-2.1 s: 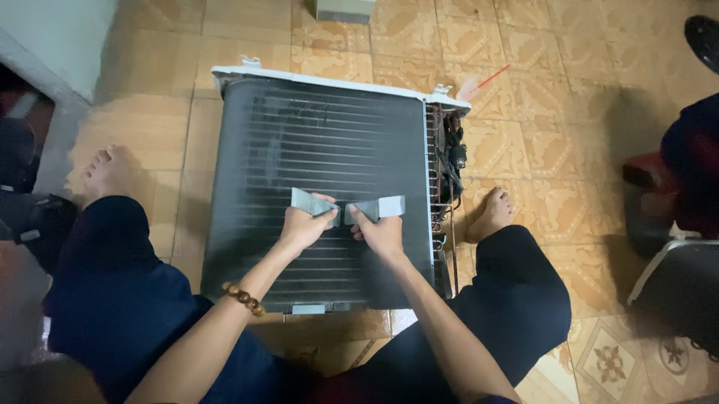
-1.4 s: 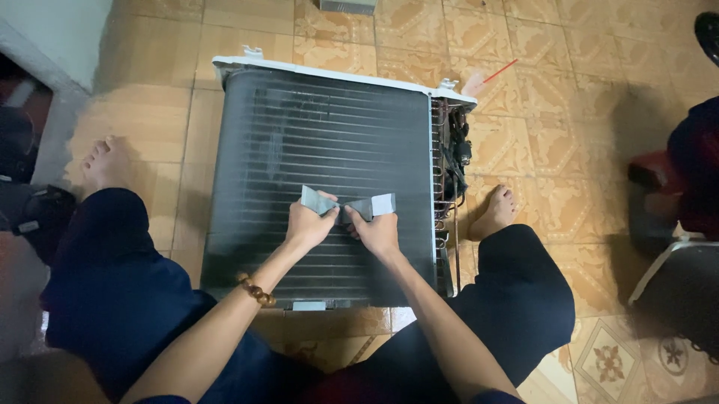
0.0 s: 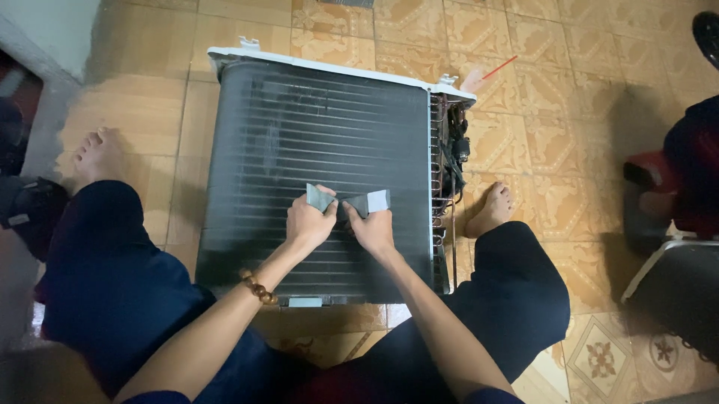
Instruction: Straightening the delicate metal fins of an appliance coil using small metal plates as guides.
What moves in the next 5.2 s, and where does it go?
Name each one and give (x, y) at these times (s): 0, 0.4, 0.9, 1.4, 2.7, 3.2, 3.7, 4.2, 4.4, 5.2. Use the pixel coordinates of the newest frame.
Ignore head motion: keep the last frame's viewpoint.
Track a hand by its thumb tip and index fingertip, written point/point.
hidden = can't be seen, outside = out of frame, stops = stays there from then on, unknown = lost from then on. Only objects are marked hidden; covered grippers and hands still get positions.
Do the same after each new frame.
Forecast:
right hand: (345, 203)/(353, 214) (343, 206)/(361, 198) (344, 208)/(358, 202) (342, 207)/(358, 200) (347, 203)/(356, 207) (349, 205)/(357, 205) (345, 208)/(360, 196) (349, 202)/(356, 214) (350, 202)/(360, 211) (352, 205)/(364, 211)

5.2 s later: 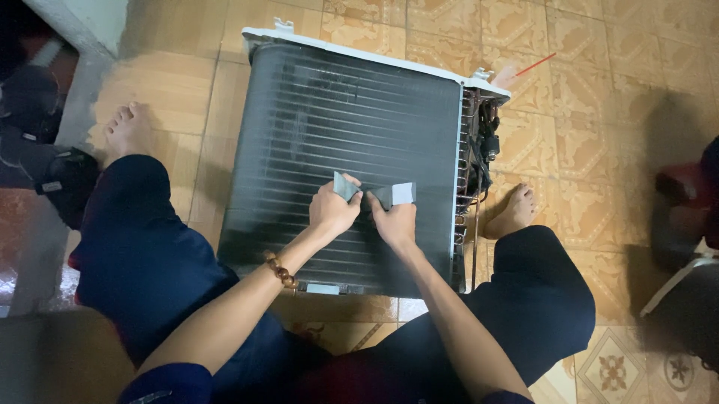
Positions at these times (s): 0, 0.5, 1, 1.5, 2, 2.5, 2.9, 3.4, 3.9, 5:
plain grey metal plate: (345, 187) (345, 187) (344, 187) (342, 187) (341, 186) (342, 187) (341, 185) (340, 185) (340, 184) (330, 177)
left hand: (361, 194)/(359, 190) (361, 194)/(359, 189) (360, 194)/(358, 189) (359, 193)/(357, 188) (357, 194)/(356, 188) (359, 194)/(357, 189) (358, 194)/(356, 189) (356, 193)/(355, 187) (357, 191)/(355, 186) (346, 183)/(348, 172)
right hand: (371, 195)/(382, 203) (369, 194)/(379, 201) (369, 193)/(372, 208) (366, 193)/(373, 207) (365, 194)/(373, 206) (368, 193)/(374, 204) (365, 191)/(375, 203) (364, 191)/(371, 202) (364, 192)/(375, 192) (380, 182)/(378, 199)

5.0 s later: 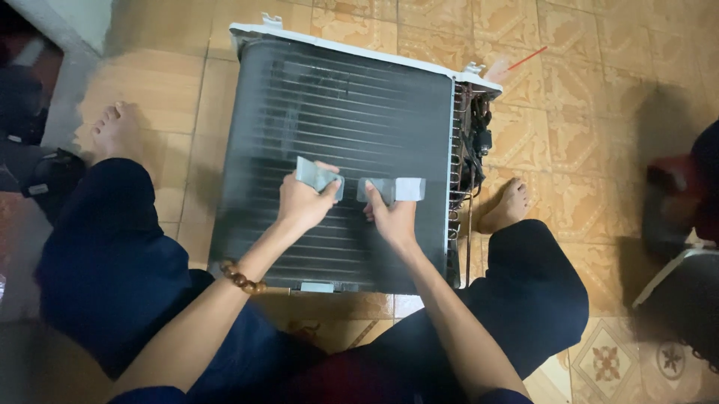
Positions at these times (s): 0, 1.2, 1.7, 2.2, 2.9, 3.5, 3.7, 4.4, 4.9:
plain grey metal plate: (319, 178) (303, 73) (296, 100) (298, 97) (297, 97) (299, 93) (303, 87) stops
metal plate with white label: (391, 190) (379, 102) (363, 115) (364, 108) (361, 109) (362, 110) (362, 107) (363, 105) (361, 99)
left hand: (335, 184)/(337, 173) (327, 83)/(303, 85) (315, 100)/(311, 116) stops
right hand: (369, 183)/(368, 200) (345, 107)/(364, 99) (343, 110)/(350, 116) (342, 104)/(348, 122) (343, 99)/(346, 123) (339, 101)/(350, 128) stops

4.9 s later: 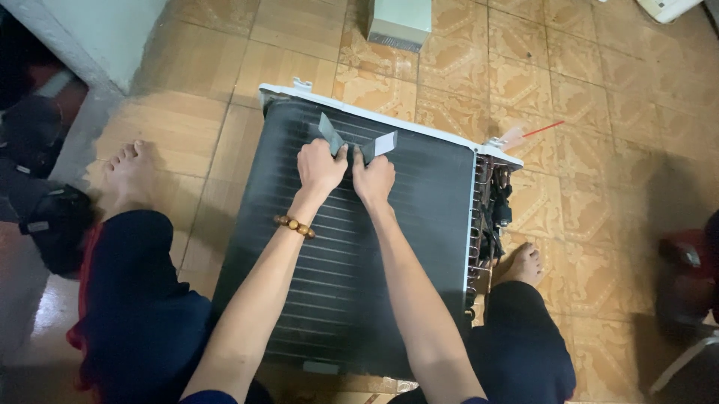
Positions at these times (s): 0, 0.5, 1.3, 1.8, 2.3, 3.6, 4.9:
plain grey metal plate: (331, 135) (336, 132) (327, 132) (285, 143) (302, 159) stops
metal plate with white label: (379, 147) (374, 141) (408, 167) (393, 177) (366, 176) (361, 175) (361, 174)
left hand: (342, 146)/(332, 163) (347, 144)/(336, 162) (344, 134)/(332, 156) (308, 143)/(304, 164) (322, 162)/(309, 183) (321, 165)/(307, 189) (322, 167)/(307, 190)
right hand: (358, 147)/(363, 173) (354, 143)/(358, 173) (390, 163)/(382, 188) (378, 169)/(370, 200) (350, 169)/(343, 200) (343, 170)/(351, 201) (342, 170)/(349, 203)

